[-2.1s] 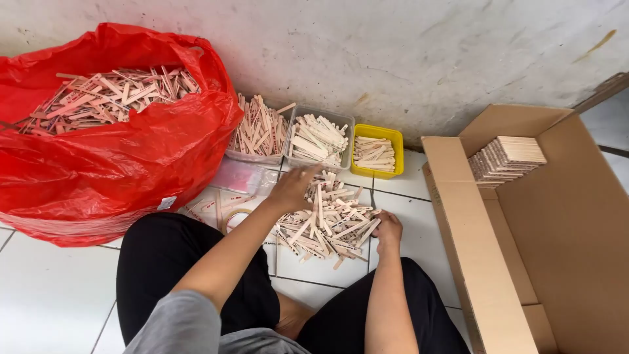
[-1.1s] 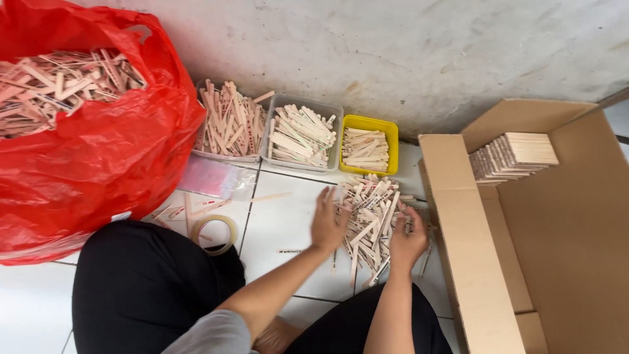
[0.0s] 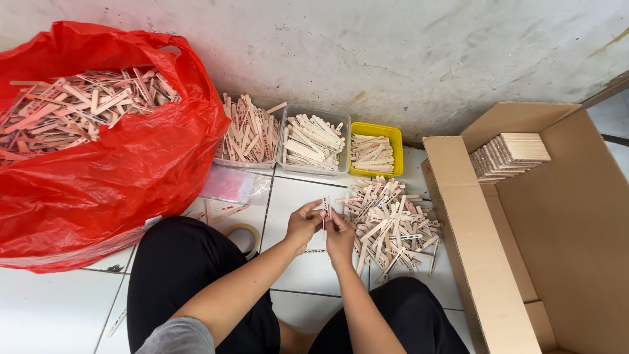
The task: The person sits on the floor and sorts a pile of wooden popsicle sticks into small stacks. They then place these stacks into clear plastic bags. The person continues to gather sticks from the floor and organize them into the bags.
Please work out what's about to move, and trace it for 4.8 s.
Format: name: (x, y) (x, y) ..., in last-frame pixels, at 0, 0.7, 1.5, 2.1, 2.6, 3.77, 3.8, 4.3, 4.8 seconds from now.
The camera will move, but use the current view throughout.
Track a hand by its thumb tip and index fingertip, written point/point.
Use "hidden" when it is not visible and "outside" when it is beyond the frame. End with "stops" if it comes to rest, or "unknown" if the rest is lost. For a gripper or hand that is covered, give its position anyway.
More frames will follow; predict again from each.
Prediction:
small stack of popsicle sticks: (325, 211) (318, 217) (310, 212) (314, 210) (317, 209) (323, 210) (322, 210) (310, 204) (290, 194)
left hand: (325, 212)/(323, 203) (319, 208)/(321, 203) (311, 203)/(313, 199) (316, 201)/(317, 197) (317, 201)/(318, 195) (327, 220)/(326, 213) (326, 220)/(326, 213) (310, 201)/(313, 192) (290, 186)/(291, 180)
right hand: (328, 219)/(330, 207) (317, 218)/(320, 213) (372, 211)/(377, 206) (405, 202)/(399, 204) (322, 217)/(325, 221) (328, 205)/(332, 193) (329, 204)/(333, 193) (318, 214)/(319, 198) (297, 227)/(296, 230)

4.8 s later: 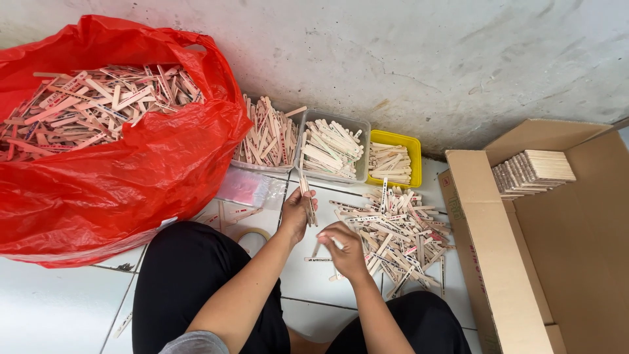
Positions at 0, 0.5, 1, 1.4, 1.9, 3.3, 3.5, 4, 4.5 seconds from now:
small stack of popsicle sticks: (308, 200) (335, 220) (336, 223) (329, 226) (328, 228) (297, 213) (296, 213) (313, 226) (315, 228)
popsicle stick with dark print: (321, 260) (321, 260) (321, 260) (321, 260) (321, 260) (321, 260) (322, 256) (335, 222) hidden
left hand: (308, 192)/(309, 186) (337, 222)/(339, 214) (338, 228)/(342, 219) (336, 226)/(340, 217) (336, 225)/(337, 222) (299, 197)/(303, 200) (297, 197)/(301, 201) (316, 210)/(319, 214) (318, 212)/(322, 216)
right hand: (317, 236)/(317, 239) (343, 219)/(342, 219) (340, 216)/(348, 207) (319, 259)/(349, 193) (310, 261)/(339, 199) (330, 248)/(332, 247) (323, 261)/(324, 258) (334, 232)/(337, 229) (342, 232)/(337, 223)

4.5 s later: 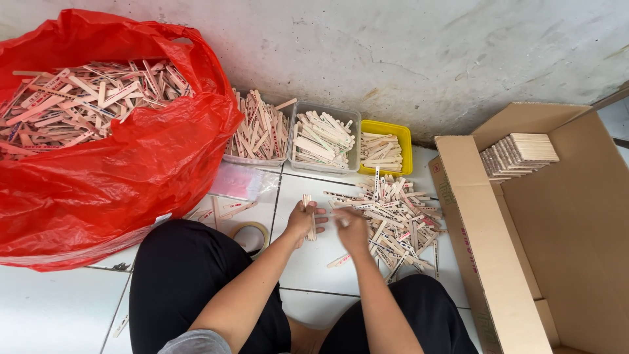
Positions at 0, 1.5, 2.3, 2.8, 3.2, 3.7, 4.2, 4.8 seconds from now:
small stack of popsicle sticks: (310, 217) (293, 193) (304, 195) (293, 189) (319, 208) (319, 206) (293, 198) (300, 205)
left hand: (311, 202)/(316, 205) (289, 176)/(294, 180) (313, 186)/(309, 190) (290, 172)/(298, 177) (331, 199)/(329, 207) (327, 195)/(327, 200) (292, 175)/(294, 185) (308, 191)/(304, 200)
right hand: (336, 219)/(331, 211) (331, 209)/(332, 204) (320, 216)/(319, 215) (332, 218)/(330, 214) (330, 210)/(331, 205) (324, 221)/(321, 201) (315, 228)/(310, 221) (306, 224)/(301, 225)

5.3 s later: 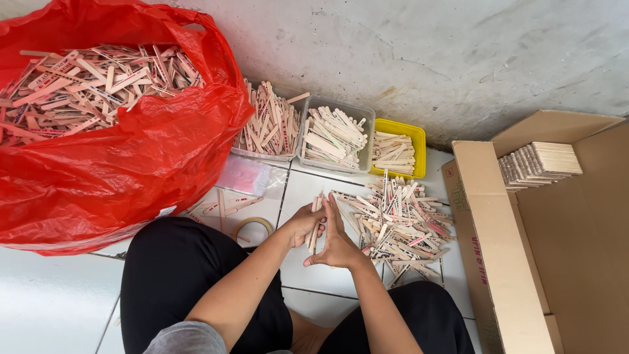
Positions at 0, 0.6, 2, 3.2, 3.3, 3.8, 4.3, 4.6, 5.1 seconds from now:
small stack of popsicle sticks: (316, 221) (314, 223) (318, 222) (314, 206) stops
left hand: (331, 205)/(326, 214) (333, 205)/(327, 215) (326, 193)/(331, 210) (313, 191)/(320, 193) (316, 191)/(322, 192) (318, 192)/(323, 193) (319, 196)/(321, 195) (317, 194)/(323, 196) (325, 194)/(326, 191)
right hand: (297, 267)/(323, 198) (317, 250)/(345, 188) (305, 251)/(329, 192) (316, 220)/(326, 202) (321, 218)/(326, 202) (324, 218)/(326, 204) (322, 218)/(323, 208) (320, 218)/(322, 204) (322, 218)/(321, 211)

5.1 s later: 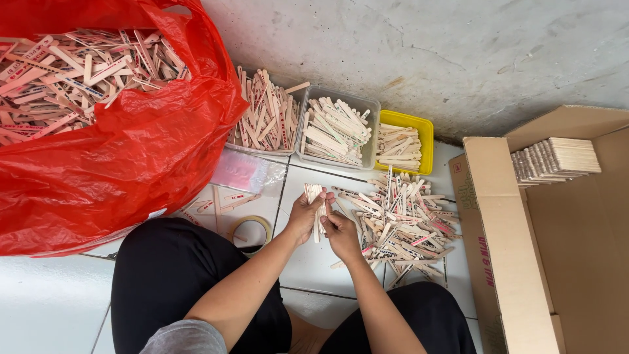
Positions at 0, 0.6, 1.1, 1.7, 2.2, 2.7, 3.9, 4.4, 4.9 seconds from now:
small stack of popsicle sticks: (316, 206) (307, 199) (308, 202) (322, 219) (318, 233) (319, 231) (242, 167) stops
left hand: (326, 192)/(327, 189) (286, 173)/(307, 179) (315, 185)/(314, 183) (339, 206)/(337, 207) (325, 202)/(333, 214) (334, 217)/(337, 222) (246, 182)/(243, 166) stops
right hand: (322, 217)/(321, 209) (334, 217)/(331, 212) (324, 223)/(320, 216) (306, 262)/(337, 191) (301, 268)/(317, 200) (303, 259)/(323, 198) (273, 181)/(265, 177) (264, 179)/(262, 175) (264, 178)/(263, 173)

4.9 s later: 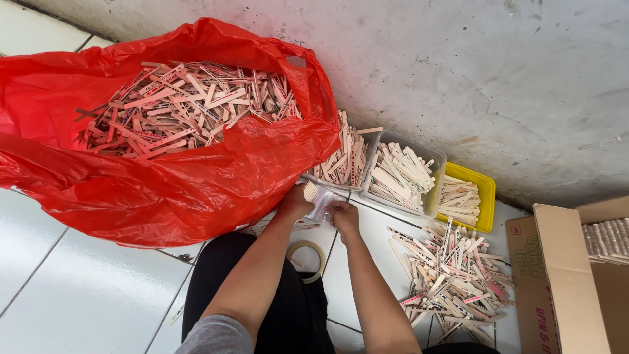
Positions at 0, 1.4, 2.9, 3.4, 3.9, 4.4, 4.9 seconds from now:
small stack of popsicle sticks: (310, 193) (309, 195) (335, 200) (342, 197) (324, 184) (351, 230) (376, 268)
small clear plastic bag: (321, 205) (325, 206) (339, 217) (342, 210) (343, 195) (397, 234) (417, 252)
left hand: (312, 209)/(308, 193) (316, 213)/(307, 195) (345, 216)/(338, 198) (346, 206)/(344, 192) (344, 175)/(331, 165) (372, 221)/(360, 216) (390, 254)/(389, 249)
right hand: (327, 209)/(327, 205) (335, 208)/(331, 206) (351, 208)/(349, 209) (346, 213)/(340, 203) (346, 209)/(338, 202) (412, 244)/(411, 247) (420, 257)/(421, 264)

